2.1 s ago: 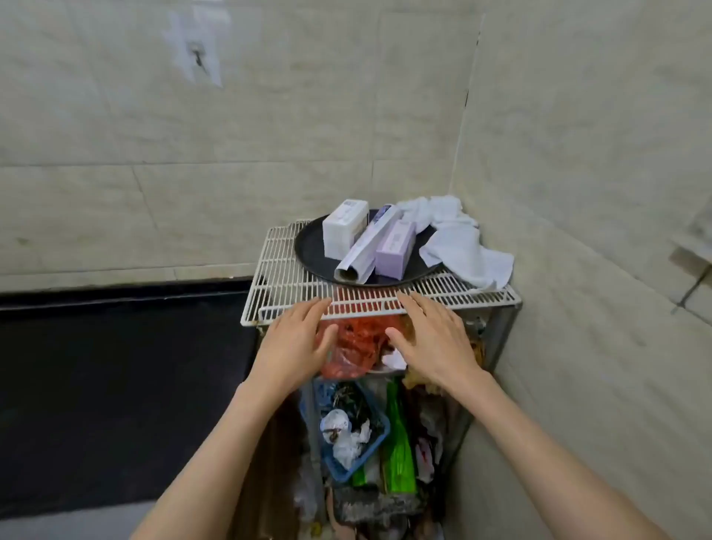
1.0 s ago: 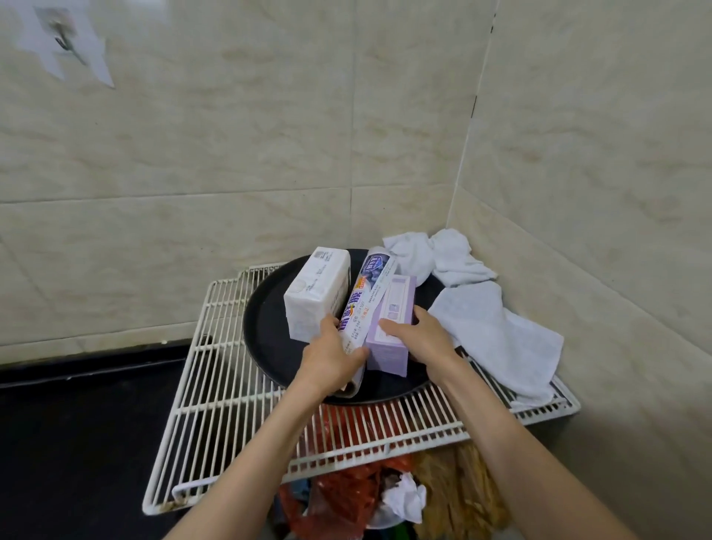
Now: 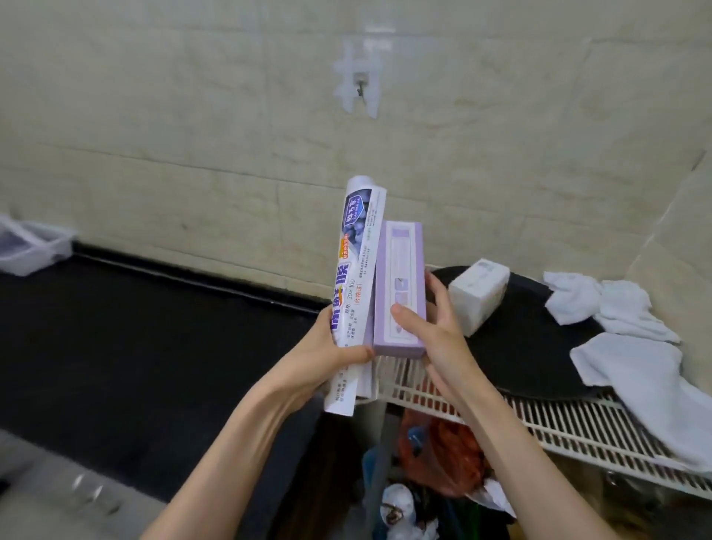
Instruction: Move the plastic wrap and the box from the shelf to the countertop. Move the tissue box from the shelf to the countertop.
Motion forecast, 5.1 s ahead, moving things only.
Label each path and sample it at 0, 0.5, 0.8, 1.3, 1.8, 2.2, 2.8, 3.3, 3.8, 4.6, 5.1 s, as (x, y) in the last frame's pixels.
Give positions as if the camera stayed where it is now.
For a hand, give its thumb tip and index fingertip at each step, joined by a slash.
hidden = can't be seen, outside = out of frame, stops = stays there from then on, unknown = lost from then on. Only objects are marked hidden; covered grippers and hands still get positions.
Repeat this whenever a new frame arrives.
printed plastic wrap carton: (354, 292) outside outside outside outside outside outside outside stops
thick plastic wrap roll: (359, 183) outside outside outside outside outside outside outside stops
purple bag box: (400, 287) outside outside outside outside outside outside outside stops
left hand: (377, 356)/(360, 309) outside outside outside outside outside outside outside outside (250, 357)/(283, 325) (404, 324)/(420, 296)
right hand: (389, 306)/(417, 268) outside outside outside outside outside outside outside outside/(9, 283) (264, 397)/(310, 382) (438, 308)/(467, 302)

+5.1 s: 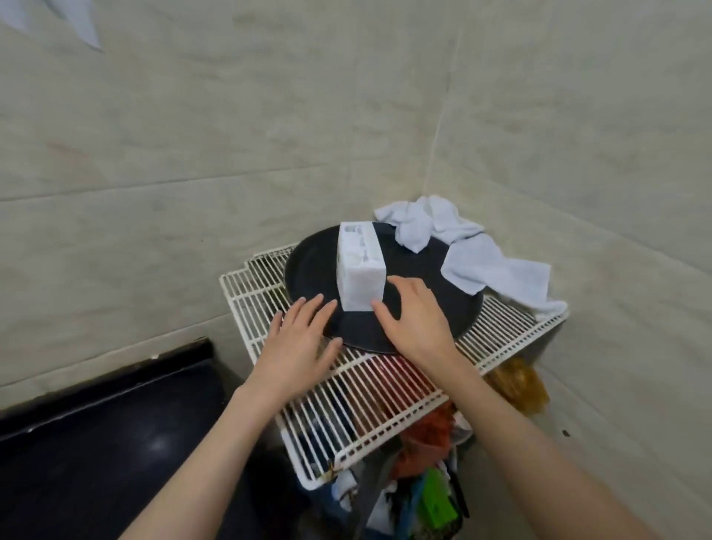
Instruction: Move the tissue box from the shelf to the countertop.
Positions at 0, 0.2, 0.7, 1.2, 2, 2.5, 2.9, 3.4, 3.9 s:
white sealed tissue pack: (360, 265) (355, 258) (291, 270) outside hidden hidden hidden hidden hidden
left hand: (341, 335)/(333, 293) (333, 314)/(324, 280) (266, 312)/(235, 254) unknown
right hand: (372, 297)/(387, 274) (332, 269)/(375, 243) (298, 271)/(308, 206) unknown

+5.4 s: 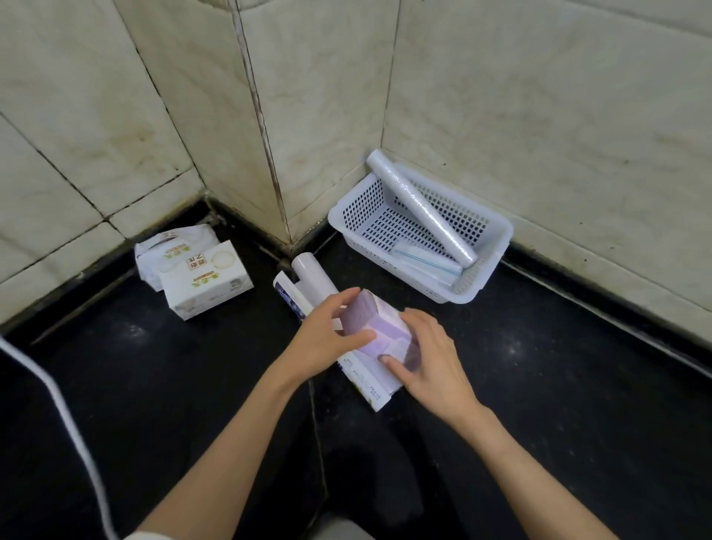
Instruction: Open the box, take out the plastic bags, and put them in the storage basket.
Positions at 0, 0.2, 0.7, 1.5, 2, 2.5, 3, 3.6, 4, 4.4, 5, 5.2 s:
purple bag box: (378, 327) (379, 338) (386, 369) (397, 371) (408, 372) (408, 375) (410, 379) (406, 387) (431, 375) (481, 373) (504, 404) (504, 404)
rolled bundle of zip bags: hidden hidden hidden hidden (384, 354) (379, 360) (381, 360) (380, 368) (388, 354) (387, 330) (384, 362) (378, 364)
left hand: (374, 330)/(362, 286) (378, 359)/(375, 305) (361, 357)/(366, 333) (353, 383)/(383, 361) (365, 364)/(379, 331) (387, 373)/(382, 351) (390, 373)/(369, 333) (379, 373)/(375, 388) (366, 364)/(369, 351) (347, 339)/(346, 325) (360, 356)/(362, 347) (352, 354)/(355, 342)
right hand: (381, 355)/(398, 312) (375, 368)/(383, 308) (372, 397)/(384, 344) (376, 400)/(386, 356) (385, 397)/(394, 352) (380, 391)/(392, 351) (380, 390)/(396, 353) (377, 400)/(390, 359) (410, 394)/(419, 347) (465, 387)/(489, 351) (388, 387)/(389, 347) (380, 388)/(375, 363)

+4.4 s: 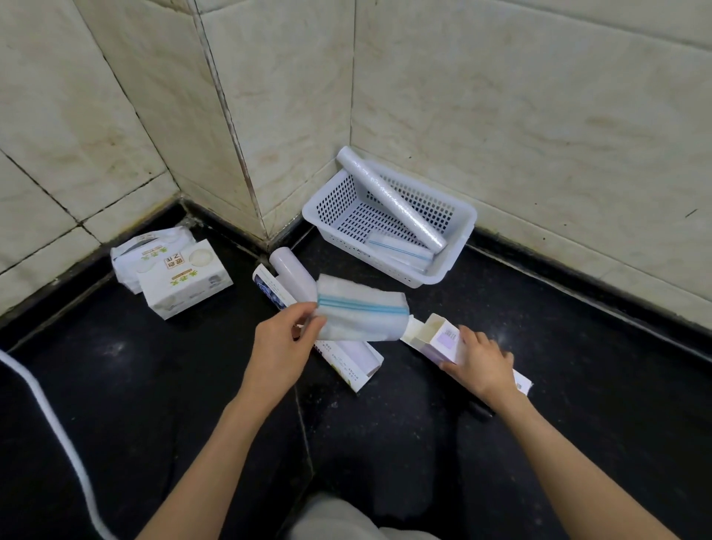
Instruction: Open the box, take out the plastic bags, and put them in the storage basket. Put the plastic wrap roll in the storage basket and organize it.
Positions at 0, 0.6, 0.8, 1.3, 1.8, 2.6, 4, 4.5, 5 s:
printed plastic wrap carton: (330, 349) (330, 349) (330, 349) (330, 349) (330, 349) (330, 349) (395, 295) (486, 363) (468, 360)
thick plastic wrap roll: (298, 278) (298, 278) (298, 278) (298, 278) (298, 278) (298, 278) (464, 222) (535, 270) (408, 193)
purple bag box: (454, 347) (477, 374) stops
rolled bundle of zip bags: (362, 310) (360, 341) (355, 342) (363, 327) (396, 241) (385, 248) (394, 250) stops
left hand: (321, 316)/(320, 304) (334, 331)/(337, 323) (327, 329)/(330, 319) (337, 306)/(339, 295) (351, 234)/(350, 222) (331, 266)/(337, 245) (402, 324)/(417, 321) (469, 341)/(482, 327) (363, 249)/(371, 236)
right hand: (439, 361)/(460, 327) (362, 357)/(361, 322) (355, 359)/(349, 337) (367, 329)/(364, 322) (408, 233)/(411, 232) (392, 237)/(394, 228) (466, 268)/(478, 242) (539, 317)/(550, 290) (427, 227)/(432, 208)

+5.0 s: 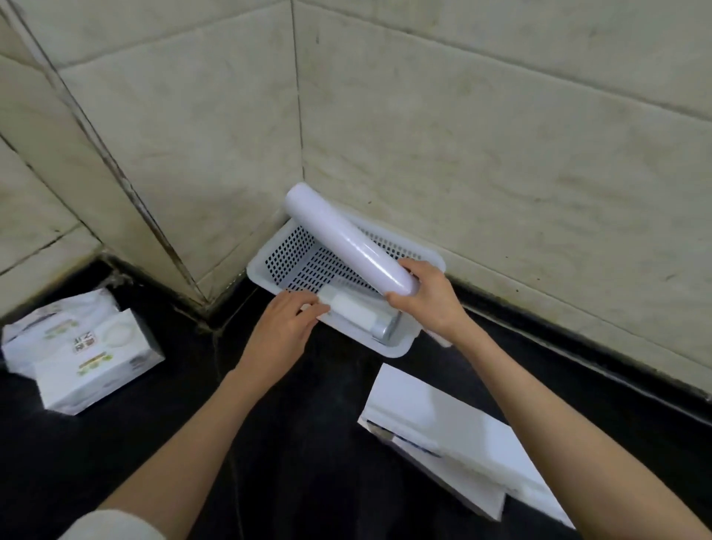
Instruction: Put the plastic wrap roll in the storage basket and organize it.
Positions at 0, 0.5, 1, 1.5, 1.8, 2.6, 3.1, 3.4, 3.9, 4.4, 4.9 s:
thick plastic wrap roll: (362, 254) (328, 244) (333, 241) (338, 246) (340, 253) (340, 253) (340, 253) (340, 253) (340, 253) (340, 253) (346, 251)
white sealed tissue pack: (98, 361) (98, 361) (98, 361) (98, 361) (98, 361) (116, 355) (69, 303) (80, 308) (64, 312) stops
left hand: (312, 321)/(322, 305) (310, 315)/(317, 305) (311, 314)/(318, 306) (305, 317)/(312, 298) (197, 378)/(203, 350) (91, 384)/(47, 374) (17, 328)/outside (25, 344)/outside (107, 381)/(92, 356) (292, 304)/(292, 277) (332, 270)/(342, 241)
right hand: (384, 296)/(390, 270) (345, 274)/(357, 250) (354, 271)/(361, 248) (345, 275)/(354, 254) (260, 317)/(264, 287) (119, 343)/(135, 331) (64, 293)/(78, 277) (74, 306)/(88, 283) (170, 344)/(177, 313) (353, 276)/(357, 254) (367, 247)/(373, 253)

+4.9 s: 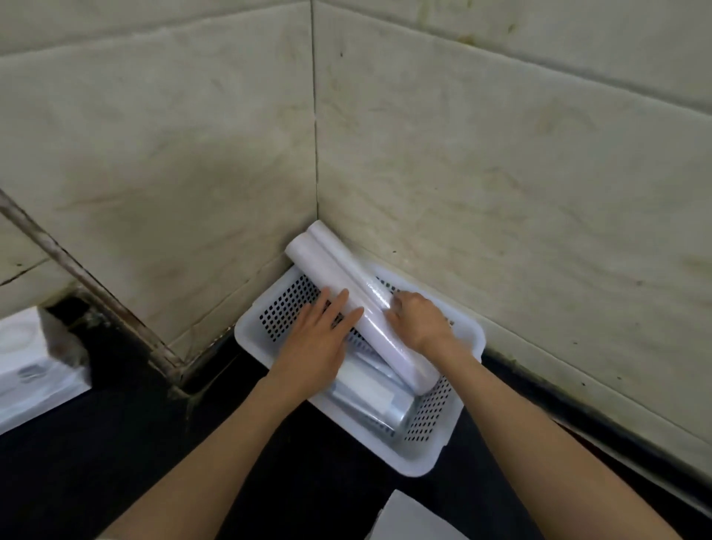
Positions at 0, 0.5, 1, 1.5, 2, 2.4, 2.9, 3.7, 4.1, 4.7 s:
thick plastic wrap roll: (362, 314) (357, 318) (381, 297) (370, 283) stops
rolled bundle of zip bags: (370, 390) (370, 390) (370, 390) (370, 390) (370, 390) (367, 390) (365, 393) (425, 332) (423, 336) (422, 337)
thin plastic wrap roll: (366, 279) (368, 293) (399, 237) (340, 280) (338, 296) (343, 298) (353, 306) stops
flat folded zip bags: hidden hidden (339, 392) (339, 392) (339, 392) hidden hidden (375, 384) (378, 395) (373, 376)
left hand: (342, 335)/(358, 300) (326, 337)/(353, 307) (365, 309)/(365, 282) (324, 264)/(305, 246) (315, 302)/(306, 266) (349, 377)/(366, 358) (349, 391)/(364, 368) (361, 358)/(375, 343) (352, 386)/(357, 375) (355, 355)/(351, 360)
right hand: (390, 306)/(397, 313) (383, 316)/(391, 312) (414, 299)/(429, 284) (372, 327)/(383, 310) (382, 341)/(379, 315) (397, 351)/(392, 325) (373, 395)/(378, 381) (431, 353)/(431, 354) stops

